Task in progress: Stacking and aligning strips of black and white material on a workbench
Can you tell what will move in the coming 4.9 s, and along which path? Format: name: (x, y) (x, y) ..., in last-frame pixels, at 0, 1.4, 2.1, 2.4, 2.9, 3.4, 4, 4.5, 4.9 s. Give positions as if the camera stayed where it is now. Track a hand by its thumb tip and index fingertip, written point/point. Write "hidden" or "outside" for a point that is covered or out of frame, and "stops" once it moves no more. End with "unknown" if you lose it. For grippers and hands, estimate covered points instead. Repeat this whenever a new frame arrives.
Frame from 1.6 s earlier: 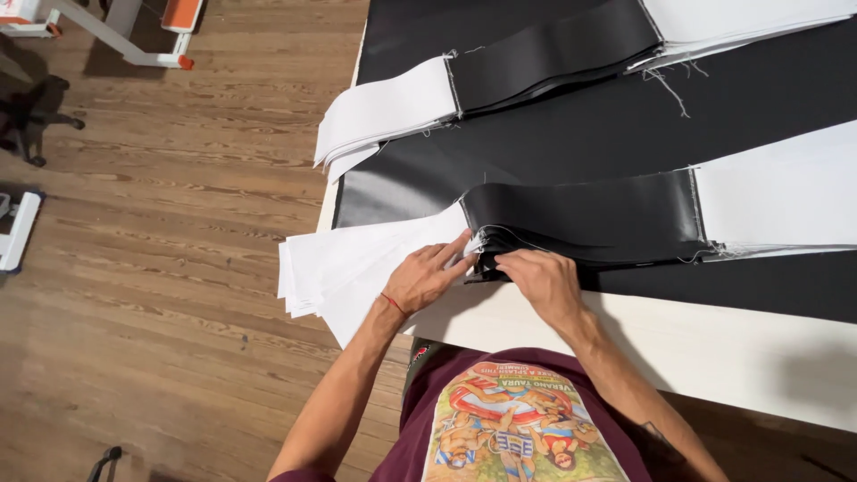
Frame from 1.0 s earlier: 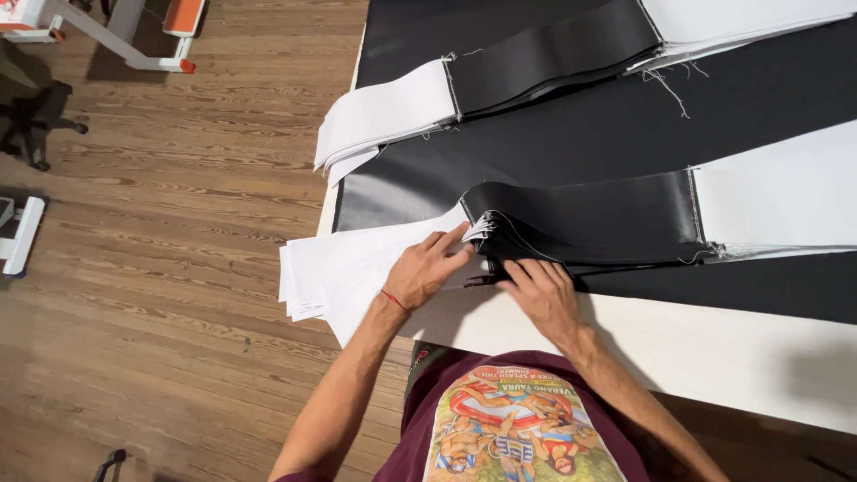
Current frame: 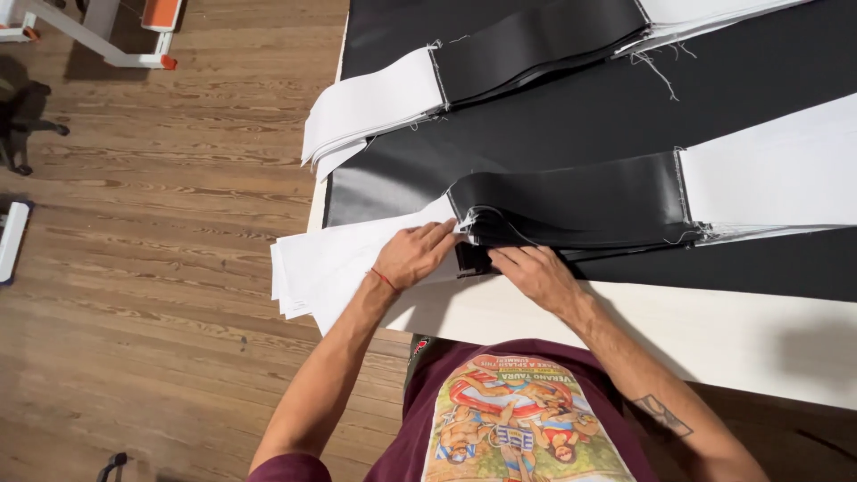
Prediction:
left hand: (452, 240)/(457, 236) (448, 238)/(450, 235) (451, 272)/(458, 251) (443, 249)/(460, 244) (461, 274)/(453, 250) (447, 245)/(453, 244) (463, 266)/(451, 245) (453, 254)/(451, 247) (452, 252)/(450, 247)
right hand: (494, 271)/(489, 254) (480, 271)/(481, 259) (494, 247)/(498, 254) (474, 274)/(482, 271) (491, 250)/(493, 249) (500, 263)/(496, 251) (498, 239)/(497, 240) (501, 256)/(499, 253) (501, 251)/(502, 251)

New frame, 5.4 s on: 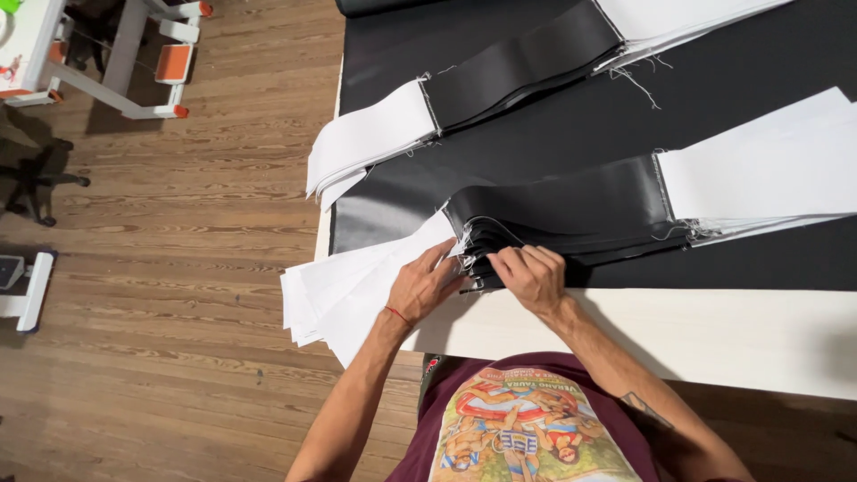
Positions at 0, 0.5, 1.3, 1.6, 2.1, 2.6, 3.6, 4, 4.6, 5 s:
bundle of black and white fabric strips: (557, 202) (557, 201) (553, 199) (553, 202) (552, 199) (553, 191) (556, 206) (556, 204) (545, 220) (535, 204)
left hand: (463, 278)/(457, 262) (458, 271)/(456, 260) (444, 264)/(455, 260) (458, 282)/(454, 264) (453, 270)/(452, 261) (431, 239)/(445, 233) (453, 264)/(462, 244) (491, 297)/(466, 250) (426, 276)/(445, 257) (402, 288)/(411, 256)
right hand: (493, 252)/(504, 263) (491, 266)/(491, 257) (497, 266)/(492, 260) (491, 261)/(494, 260) (500, 253)/(496, 250) (508, 222)/(505, 216) (498, 275)/(497, 281) (496, 257)/(496, 260) (677, 202)/(682, 178) (779, 198)/(740, 157)

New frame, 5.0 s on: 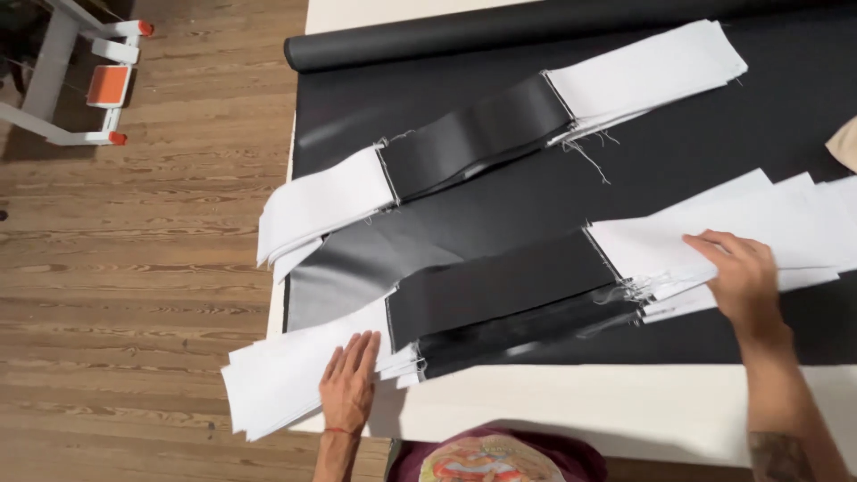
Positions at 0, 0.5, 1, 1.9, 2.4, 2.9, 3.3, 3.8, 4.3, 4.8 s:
bundle of black and white fabric strips: (498, 284) (463, 124) (457, 143) stops
bundle of black and white fabric strips: hidden (529, 322) (529, 322) (529, 322) (534, 293) (528, 283) (525, 278) (525, 275) (518, 273) (518, 271)
left hand: (365, 365)/(374, 332) (254, 185)/(294, 154) (314, 237)/(329, 199) (425, 380)/(404, 334) (387, 356)/(401, 348) (407, 378)/(403, 368) (391, 346)/(408, 342) (406, 364)/(406, 360) (393, 350)/(413, 343) (407, 355)/(405, 354)
right hand: (721, 277)/(686, 238) (774, 50)/(731, 39) (673, 96)/(667, 87) (472, 364)/(465, 327) (469, 337)/(463, 328) (458, 371)/(453, 358) (456, 371)/(451, 353) (453, 363)/(447, 350) (455, 356)/(450, 333) (461, 349)/(457, 334)

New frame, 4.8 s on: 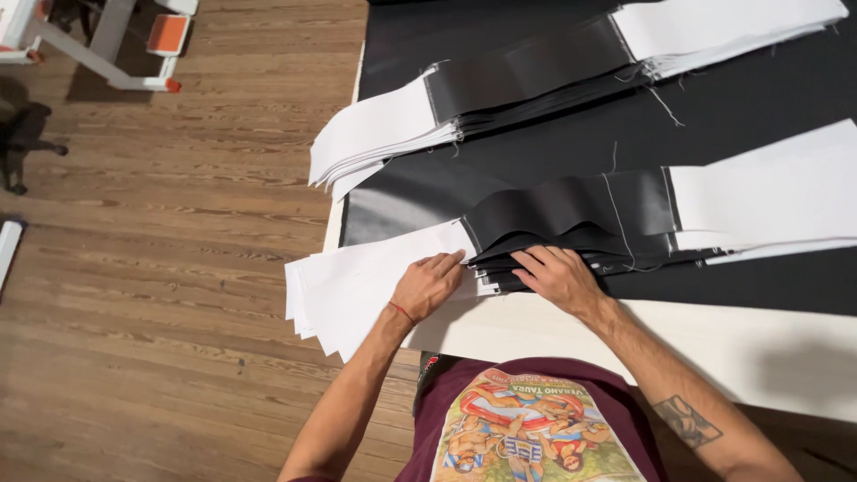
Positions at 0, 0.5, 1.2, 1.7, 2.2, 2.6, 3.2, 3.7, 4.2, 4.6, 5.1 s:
left hand: (460, 272)/(458, 273) (444, 254)/(456, 249) (451, 255)/(452, 251) (462, 278)/(462, 262) (454, 255)/(456, 252) (452, 256)/(469, 248) (464, 266)/(464, 255) (458, 262)/(476, 263) (488, 286)/(468, 263) (468, 260)/(472, 253) (472, 266)/(485, 264)
right hand: (516, 270)/(514, 255) (511, 263)/(508, 249) (518, 253)/(509, 253) (514, 250)/(520, 255) (512, 245)/(515, 248) (500, 269)/(513, 248) (515, 247)/(512, 242) (512, 288)/(517, 261) (515, 266)/(514, 260) (518, 249)/(519, 246) (517, 276)/(524, 277)

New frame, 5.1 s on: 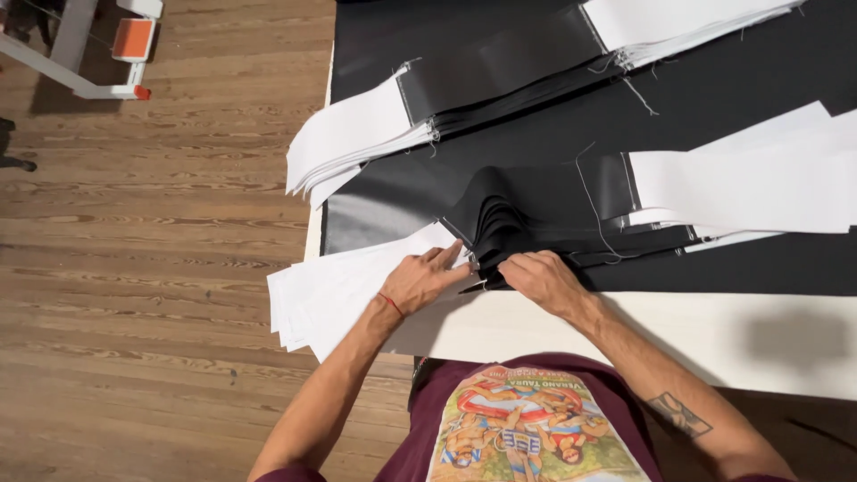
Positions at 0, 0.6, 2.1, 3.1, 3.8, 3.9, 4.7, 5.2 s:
bundle of black and white fabric strips: (541, 201) (534, 207) (502, 31) (492, 65) stops
bundle of black and white fabric strips: hidden hidden (555, 243) (555, 243) (554, 231) (553, 229) (551, 227) (546, 225)
left hand: (455, 270)/(469, 266) (440, 265)/(450, 244) (309, 130)/(334, 101) (443, 305)/(431, 267) (442, 288)/(439, 275) (448, 314)/(437, 283) (442, 311)/(426, 291) (423, 275)/(434, 268)
right hand: (501, 277)/(508, 277) (587, 226)/(583, 189) outside (490, 293)/(475, 256) (477, 297)/(467, 275) (483, 297)/(477, 282) (483, 299)/(479, 285) (488, 283)/(478, 271)

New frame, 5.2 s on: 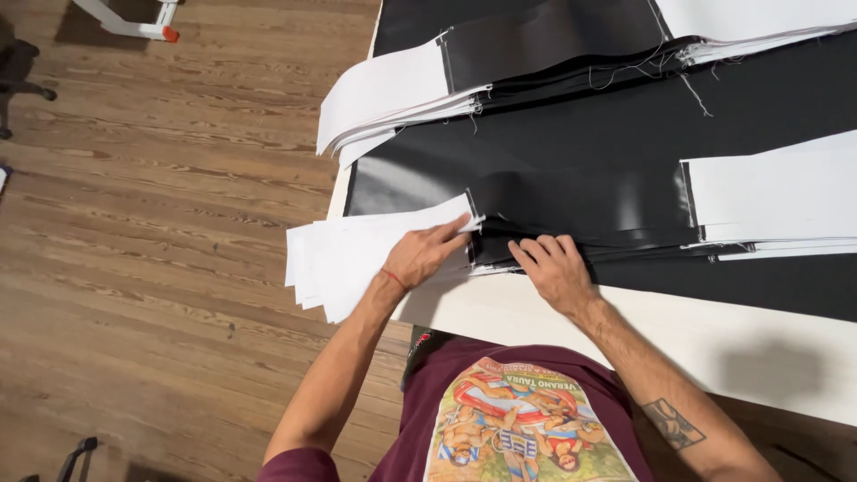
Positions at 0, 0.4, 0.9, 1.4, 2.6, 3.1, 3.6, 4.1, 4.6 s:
bundle of black and white fabric strips: (583, 210) (580, 211) (575, 211) (575, 205) (573, 204) (571, 203) (569, 202) (565, 197) (563, 197)
left hand: (455, 241)/(467, 236) (454, 244)/(453, 241) (456, 259)/(457, 246) (451, 242)/(461, 239) (448, 209)/(444, 215) (442, 217)/(441, 214) (438, 214)/(454, 196) (455, 243)/(460, 206) (445, 228)/(459, 218)
right hand: (520, 257)/(511, 245) (525, 235)/(532, 251) (520, 239)/(530, 244) (516, 237)/(515, 241) (510, 212)/(519, 211) (508, 215)/(496, 212) (494, 210)/(501, 225) (494, 204)/(503, 206) (491, 222)/(489, 219)

